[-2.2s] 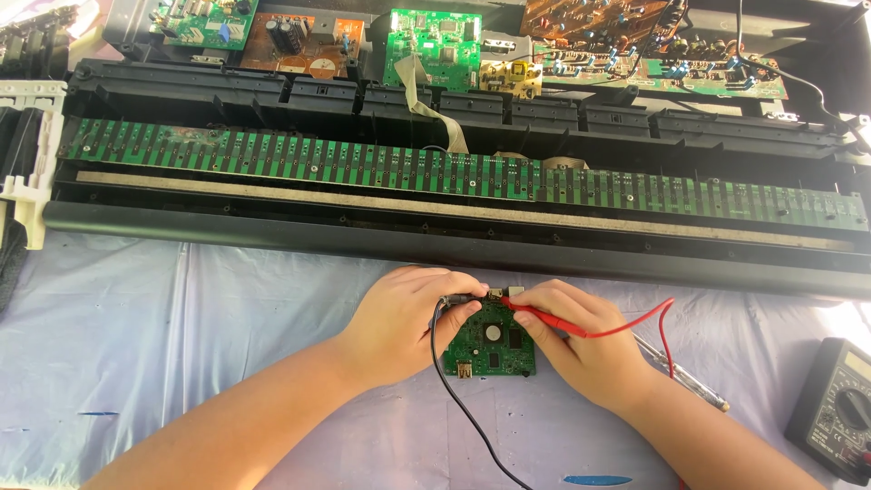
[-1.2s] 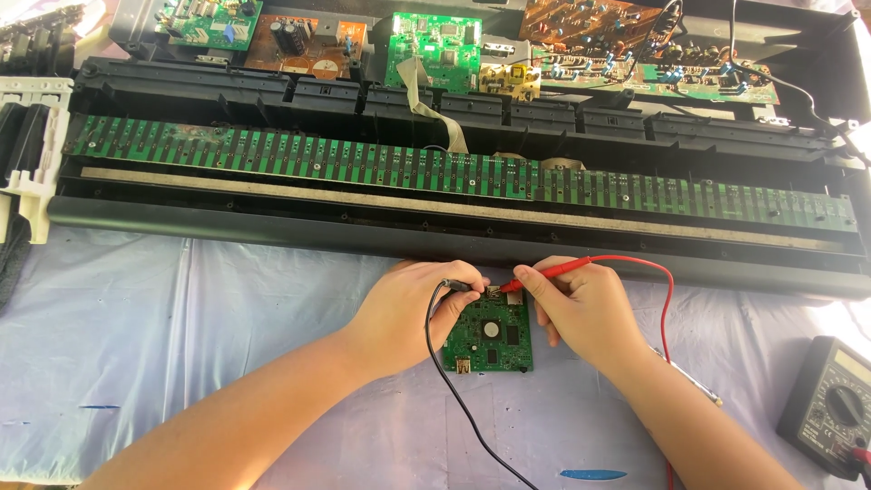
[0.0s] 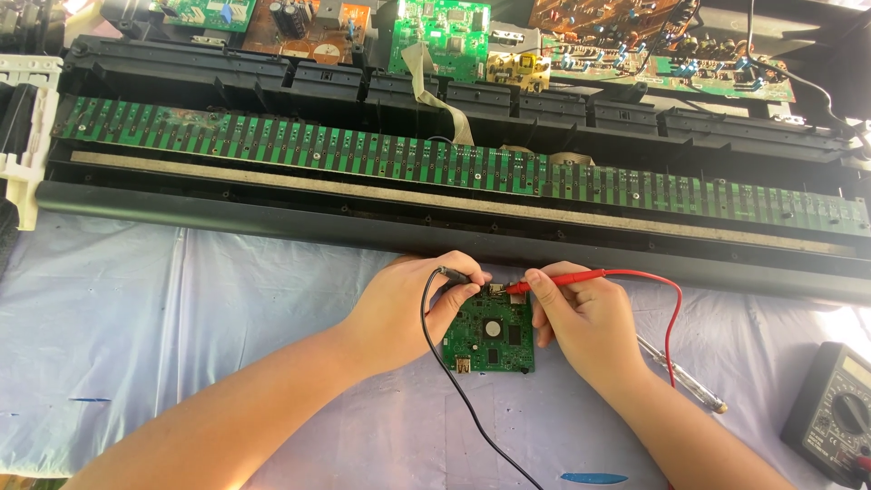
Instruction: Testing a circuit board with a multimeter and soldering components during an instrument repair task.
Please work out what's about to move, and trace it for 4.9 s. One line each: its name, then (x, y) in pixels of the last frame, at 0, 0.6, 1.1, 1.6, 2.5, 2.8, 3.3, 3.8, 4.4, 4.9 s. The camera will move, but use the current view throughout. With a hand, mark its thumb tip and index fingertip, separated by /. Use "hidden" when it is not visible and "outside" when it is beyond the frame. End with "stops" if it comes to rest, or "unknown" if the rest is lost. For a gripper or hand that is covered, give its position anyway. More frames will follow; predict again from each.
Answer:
red multimeter probe: (555, 280) (555, 278) (552, 298) (558, 292) (557, 286) (559, 276) (551, 270) (549, 270) (550, 268) (541, 281)
right hand: (536, 273)/(526, 291) (530, 281)/(523, 283) (520, 297)/(511, 292) (525, 291)/(514, 291) (528, 285)/(515, 294) (526, 276)/(512, 294) (519, 263)/(510, 298) (516, 264)/(513, 297) (516, 248)/(534, 291) (504, 270)/(529, 305)

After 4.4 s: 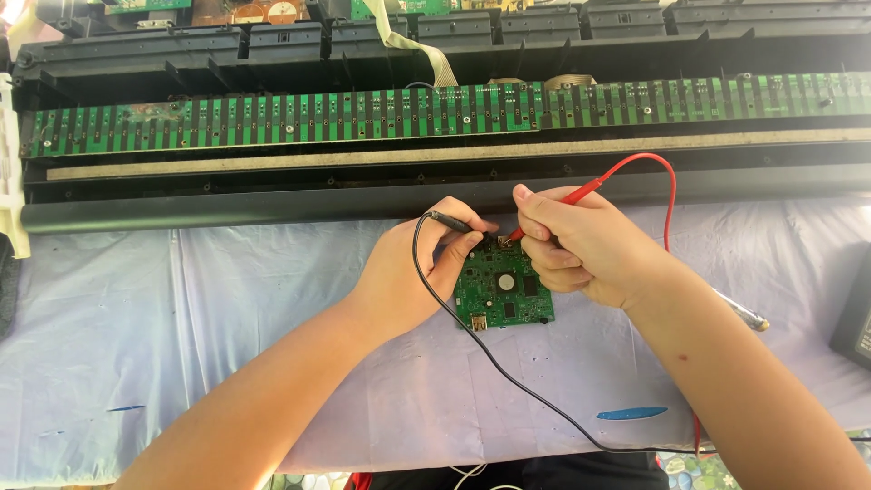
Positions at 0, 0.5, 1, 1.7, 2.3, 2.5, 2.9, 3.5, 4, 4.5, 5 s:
red multimeter probe: (558, 206) (550, 222) (583, 238) (572, 237) (573, 235) (572, 233) (561, 249) (574, 238) stops
right hand: (519, 190)/(543, 233) (509, 216)/(540, 249) (553, 225)/(581, 244) (537, 222)/(570, 251) (538, 220)/(569, 251) (538, 220)/(570, 249) (524, 233)/(558, 261) (540, 215)/(575, 250) (541, 213)/(577, 250) (541, 214)/(574, 249) (534, 217)/(577, 252)

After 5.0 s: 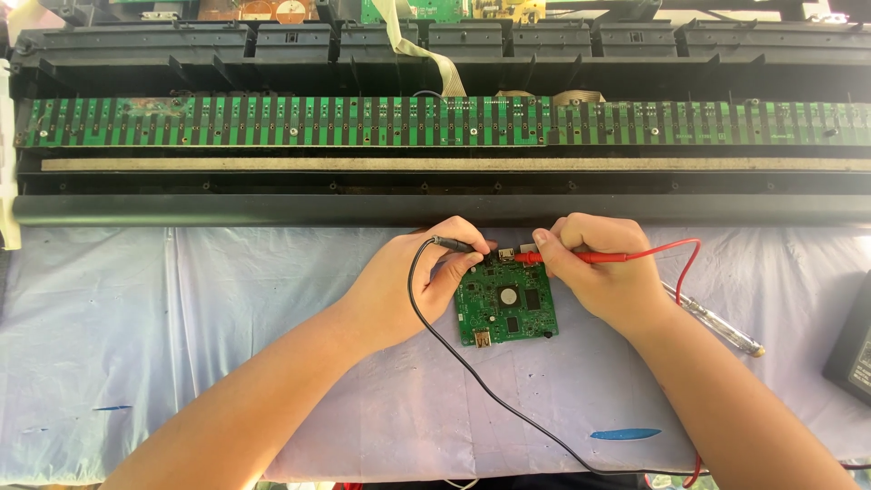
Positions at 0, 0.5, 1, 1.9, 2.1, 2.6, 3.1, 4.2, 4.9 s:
red multimeter probe: (577, 257) (577, 256) (577, 258) (579, 289) (530, 286) (524, 289) (545, 274) (621, 281) (560, 278)
black multimeter probe: (457, 245) (457, 248) (457, 247) (452, 242) (451, 241) (451, 243) (451, 243) (463, 270) (474, 289)
left hand: (474, 251)/(482, 256) (474, 256)/(481, 258) (474, 254)/(484, 257) (469, 254)/(476, 255) (468, 252)/(475, 250) (468, 250)/(473, 251) (468, 253)/(473, 254) (481, 275)/(488, 265) (486, 283)/(491, 279)
right hand: (536, 233)/(577, 270) (543, 228)/(574, 270) (539, 233)/(569, 272) (543, 242)/(531, 244) (514, 249)/(513, 252) (524, 253)/(521, 260) (533, 247)/(529, 245) (660, 244)/(595, 273) (530, 250)/(566, 287)

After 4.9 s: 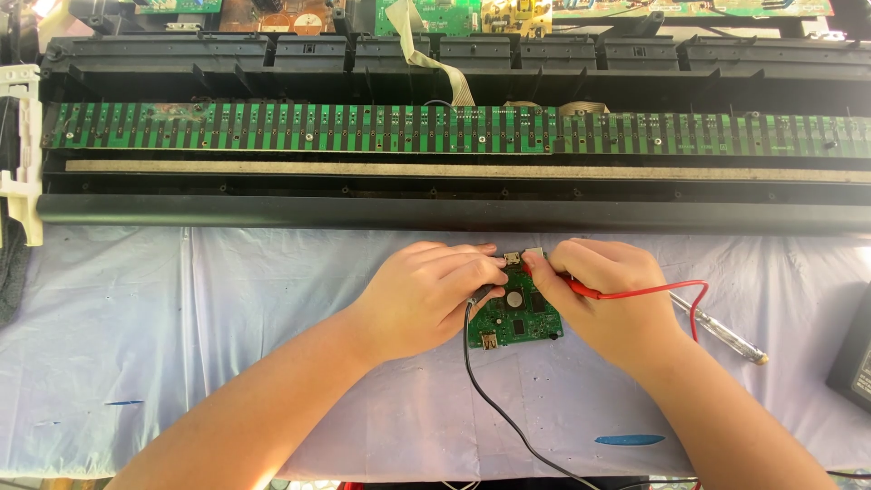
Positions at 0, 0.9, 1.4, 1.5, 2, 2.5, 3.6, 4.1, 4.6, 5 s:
black multimeter probe: (482, 291) (469, 271) (479, 278) (472, 268) (469, 260) (468, 261) (467, 258) (469, 259) (473, 263) (480, 271)
left hand: (494, 286)/(499, 282) (487, 273)/(492, 266) (492, 277)/(496, 271) (485, 266)/(496, 265) (484, 262)/(490, 259) (484, 262)/(493, 261) (484, 260)/(488, 259) (485, 260)/(487, 259) (489, 269)/(491, 265) (489, 275)/(496, 268)
right hand: (537, 255)/(573, 291) (537, 260)/(570, 296) (540, 253)/(571, 294) (542, 253)/(568, 292) (525, 261)/(541, 289) (527, 261)/(549, 295) (532, 253)/(548, 288) (534, 250)/(545, 282) (540, 247)/(551, 289) (556, 237)/(560, 282)

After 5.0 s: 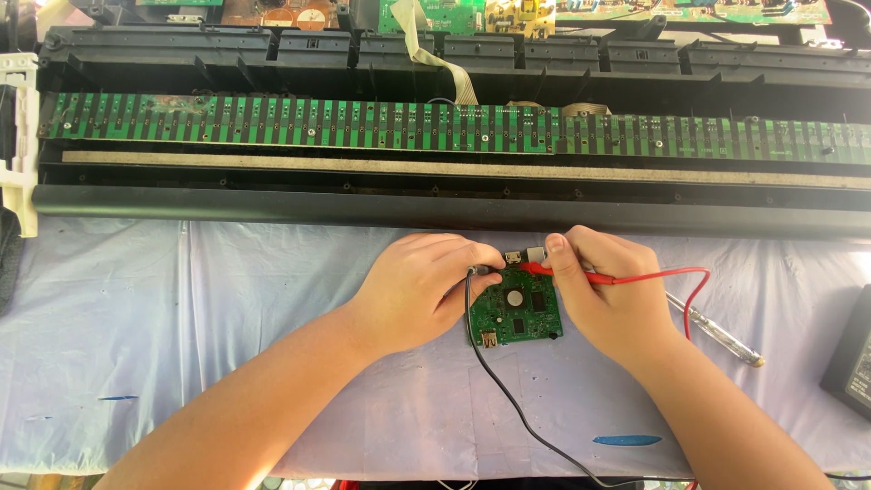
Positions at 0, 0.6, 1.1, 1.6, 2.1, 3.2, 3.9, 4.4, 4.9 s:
right hand: (558, 237)/(561, 282) (559, 241)/(569, 287) (549, 249)/(564, 291) (537, 256)/(551, 284) (532, 254)/(545, 281) (533, 253)/(546, 280) (532, 250)/(548, 281) (527, 257)/(541, 285) (533, 253)/(545, 284)

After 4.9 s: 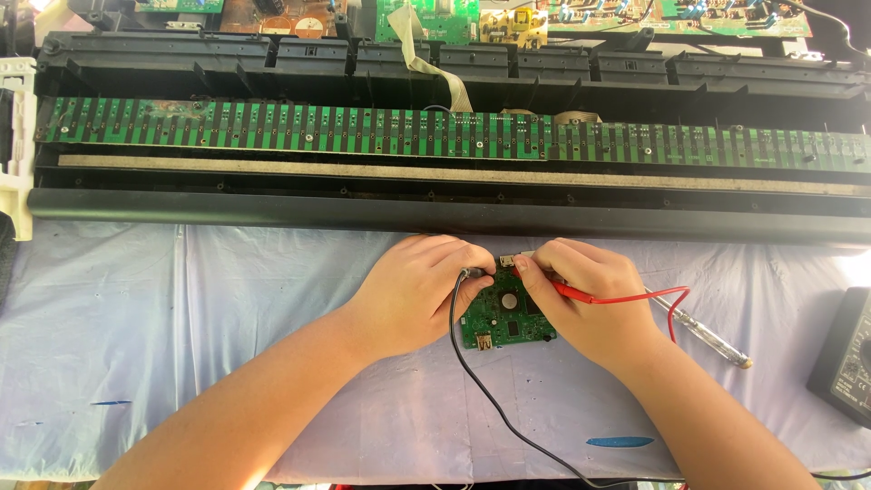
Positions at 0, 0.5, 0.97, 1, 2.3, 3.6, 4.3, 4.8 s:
red multimeter probe: (557, 287) (559, 286) (557, 300) (556, 300) (556, 321) (554, 319) (557, 313) (557, 312)
right hand: (528, 257)/(539, 288) (529, 259)/(542, 287) (523, 271)/(543, 297) (522, 273)/(542, 298) (515, 291)/(566, 312) (515, 287)/(564, 308) stops

